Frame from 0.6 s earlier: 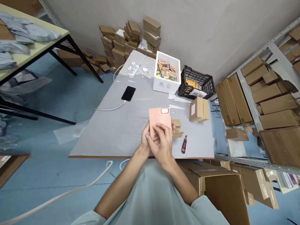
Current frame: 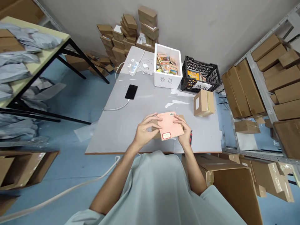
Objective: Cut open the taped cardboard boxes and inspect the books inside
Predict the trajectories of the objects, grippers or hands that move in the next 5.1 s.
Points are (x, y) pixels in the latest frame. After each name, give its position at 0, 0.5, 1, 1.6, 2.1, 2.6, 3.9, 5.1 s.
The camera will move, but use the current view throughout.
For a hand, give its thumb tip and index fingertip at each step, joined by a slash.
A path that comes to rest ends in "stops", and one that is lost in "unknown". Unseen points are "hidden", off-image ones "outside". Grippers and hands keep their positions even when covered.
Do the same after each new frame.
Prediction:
pink book with a colorful cover: (170, 126) (166, 122) (168, 117) (165, 129) (171, 56) (171, 56) hidden hidden
opened empty cardboard box: (157, 134) (157, 134) (157, 134) (157, 134) (157, 134) (166, 127) outside hidden
left hand: (161, 126)/(159, 129) (158, 118)/(158, 119) (157, 111)/(158, 119) (158, 133)/(160, 129) (150, 73)/(145, 66) (143, 124)/(146, 127) outside unknown
right hand: (174, 125)/(173, 124) (176, 120)/(173, 118) (177, 116)/(172, 123) (172, 133)/(170, 128) (183, 81)/(183, 79) (183, 122)/(178, 124) (34, 192)/(52, 186) unknown

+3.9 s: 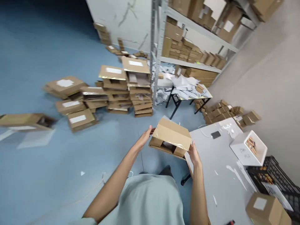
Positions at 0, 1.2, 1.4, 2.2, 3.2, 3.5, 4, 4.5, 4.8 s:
opened empty cardboard box: (171, 138) (77, 63) (80, 55) (89, 54) hidden hidden hidden hidden hidden
left hand: (153, 125)/(159, 130) (46, 62)/(58, 71) (58, 55)/(64, 64) (84, 63)/(85, 66) (157, 106)/(156, 107) (186, 144)/(184, 144) (224, 189)/(221, 188) outside outside
right hand: (193, 140)/(185, 141) (107, 66)/(108, 70) (107, 62)/(109, 65) (118, 66)/(120, 67) (164, 130)/(167, 131) (187, 181)/(189, 178) outside outside outside

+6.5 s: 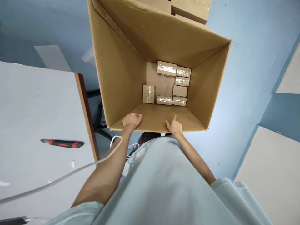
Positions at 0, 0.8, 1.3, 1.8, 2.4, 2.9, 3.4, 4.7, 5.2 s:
wide cardboard box with yellow tape: (149, 94) (149, 94) (146, 89) (145, 87) (99, 111) outside outside hidden hidden
small cardboard box with yellow tape: (164, 100) (164, 100) (158, 93) (158, 94) (155, 101) outside outside hidden hidden
long cardboard box with yellow tape: (179, 101) (179, 101) (179, 101) (179, 101) (179, 101) (179, 101) (179, 101) (177, 104) (173, 105)
narrow taped cardboard box: (180, 91) (180, 91) (180, 91) (180, 91) (180, 91) (180, 91) (180, 91) (180, 91) (172, 90)
left hand: (139, 115)/(138, 118) (151, 103)/(140, 98) (151, 102)/(140, 98) (152, 100)/(140, 91) (143, 108)/(112, 98) (36, 191)/outside (19, 204)/(1, 216) (173, 100)/(168, 96) (170, 100)/(167, 97)
right hand: (166, 120)/(176, 115) (165, 107)/(164, 99) (162, 102)/(159, 96) (165, 106)/(161, 95) (169, 103)/(181, 85) (36, 164)/outside (40, 188)/(15, 179) (180, 98)/(187, 98) (178, 97)/(178, 97)

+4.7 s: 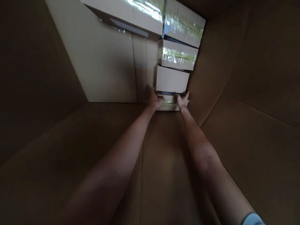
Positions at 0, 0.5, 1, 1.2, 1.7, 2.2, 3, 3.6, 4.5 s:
long cardboard box with yellow tape: (169, 103) (162, 106) (156, 134) (158, 183) hidden hidden outside outside hidden
narrow taped cardboard box: (172, 80) (163, 83) (150, 113) hidden hidden hidden hidden hidden hidden
left hand: (163, 99)/(152, 88) (157, 102)/(150, 93) (141, 165)/(95, 121) unknown
right hand: (177, 94)/(188, 92) (174, 95)/(173, 94) (185, 161)/(186, 140) unknown

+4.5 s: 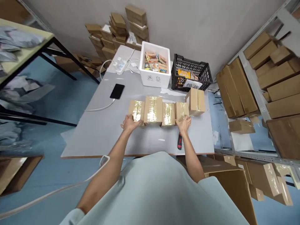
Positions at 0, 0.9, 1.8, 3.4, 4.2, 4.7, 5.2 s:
taped cardboard box with white labels: (196, 102) (196, 102) hidden (155, 134) (151, 136) stops
small cardboard box with yellow tape: (169, 114) (170, 101) stops
long cardboard box with yellow tape: (153, 110) (157, 97) (159, 97) stops
narrow taped cardboard box: (182, 111) (182, 100) stops
right hand: (177, 122)/(185, 116) (174, 110)/(178, 107) unknown

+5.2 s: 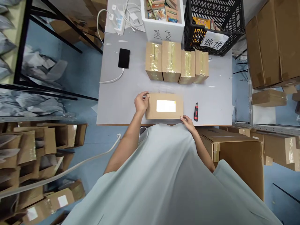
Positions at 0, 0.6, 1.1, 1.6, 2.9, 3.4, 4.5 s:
left hand: (148, 96)/(148, 92) (147, 98)/(148, 95) (150, 99)/(147, 93) (149, 99)/(149, 95) (147, 108)/(146, 106) (141, 109)/(144, 108) unknown
right hand: (180, 116)/(180, 117) (180, 117)/(179, 116) (181, 116)/(180, 116) (180, 116)/(180, 116) (183, 110)/(181, 109) (178, 123)/(184, 107) (183, 116)/(180, 115)

